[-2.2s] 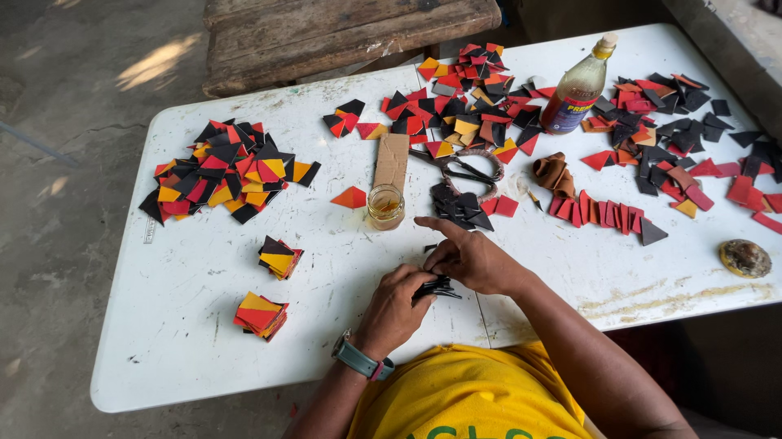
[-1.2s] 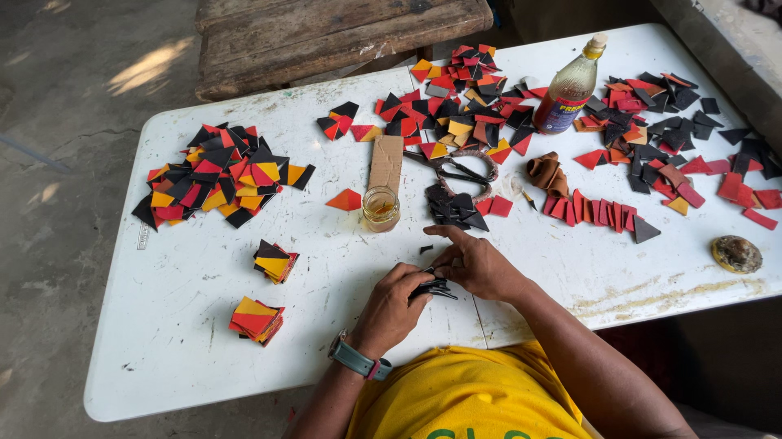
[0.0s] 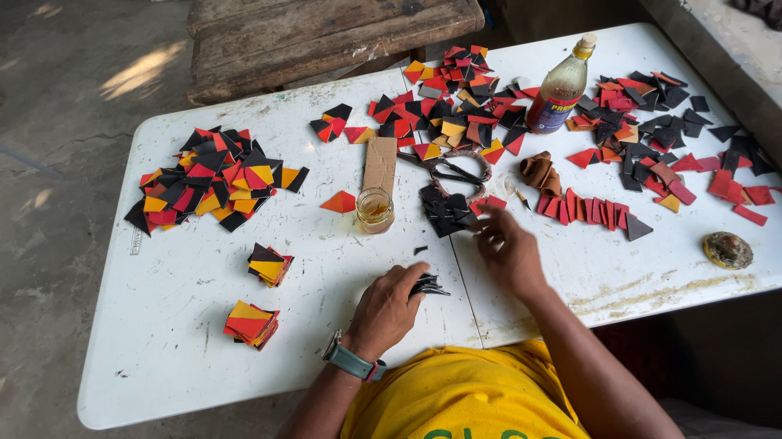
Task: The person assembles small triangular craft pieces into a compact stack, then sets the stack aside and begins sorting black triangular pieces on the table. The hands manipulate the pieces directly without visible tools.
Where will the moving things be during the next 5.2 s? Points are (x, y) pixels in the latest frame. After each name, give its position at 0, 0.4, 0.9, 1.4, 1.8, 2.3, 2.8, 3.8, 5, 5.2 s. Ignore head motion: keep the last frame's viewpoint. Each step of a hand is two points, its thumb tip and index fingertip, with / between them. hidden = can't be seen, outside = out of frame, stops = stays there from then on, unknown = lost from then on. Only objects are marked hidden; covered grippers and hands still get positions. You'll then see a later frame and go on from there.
stack of black triangular pieces: (428, 285) (427, 286) (422, 294) stops
left hand: (421, 297)/(422, 267) (423, 297)/(422, 274) (422, 304)/(418, 284) (419, 307)/(413, 283) (422, 306)/(416, 281) (422, 307)/(417, 285) stops
right hand: (480, 236)/(479, 201) (450, 239)/(440, 194) (454, 232)/(445, 187) (447, 257)/(441, 224) (434, 281)/(421, 242) (414, 207)/(408, 153) (448, 268)/(442, 218) (451, 225)/(450, 184) (429, 214)/(424, 175) (429, 221)/(433, 176)

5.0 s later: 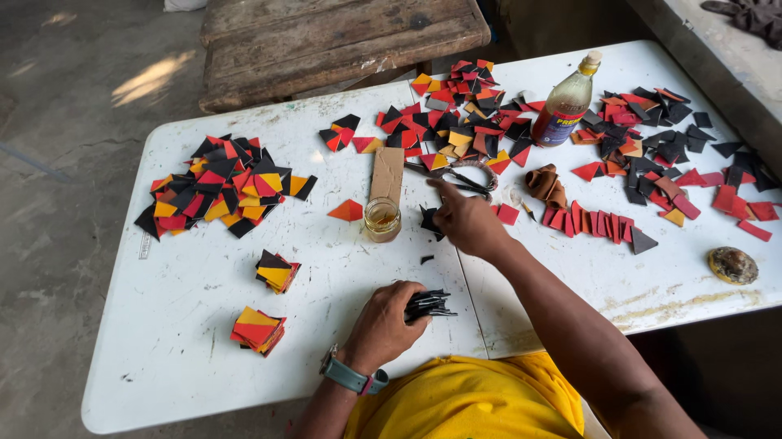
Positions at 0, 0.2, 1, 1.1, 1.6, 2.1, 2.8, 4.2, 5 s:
right hand: (440, 219)/(435, 180) (439, 226)/(444, 181) (438, 287)/(421, 247) (443, 269)/(427, 234) (444, 232)/(443, 196) (437, 277)/(412, 243) (449, 246)/(449, 212) (439, 278)/(418, 239) (469, 247)/(449, 209)

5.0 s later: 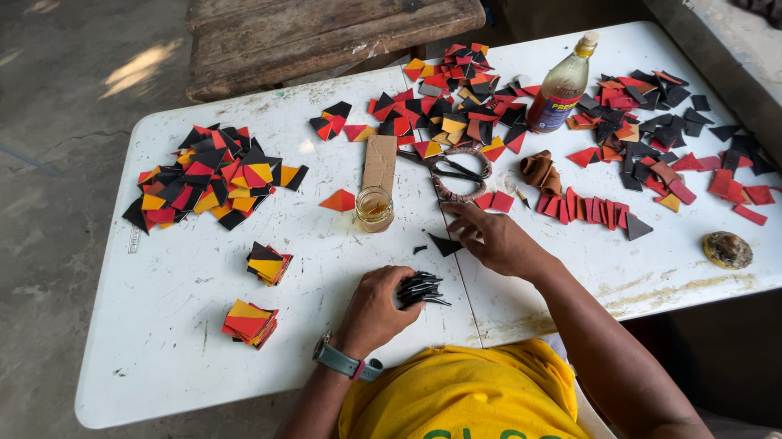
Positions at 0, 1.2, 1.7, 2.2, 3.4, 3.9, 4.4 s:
stack of black triangular pieces: (420, 289) (418, 286) (421, 289) (428, 286) (392, 282) (388, 280) (404, 279)
left hand: (421, 303)/(412, 271) (418, 305)/(410, 273) (420, 305)/(412, 273) (423, 297)/(422, 270) (373, 289)/(388, 262) (369, 287)/(385, 263) (385, 280)/(400, 262)
right hand: (463, 239)/(442, 201) (434, 270)/(418, 226) (435, 270)/(412, 233) (433, 271)/(416, 223) (409, 231)/(385, 212) (425, 239)/(405, 210) (443, 316)/(405, 268)

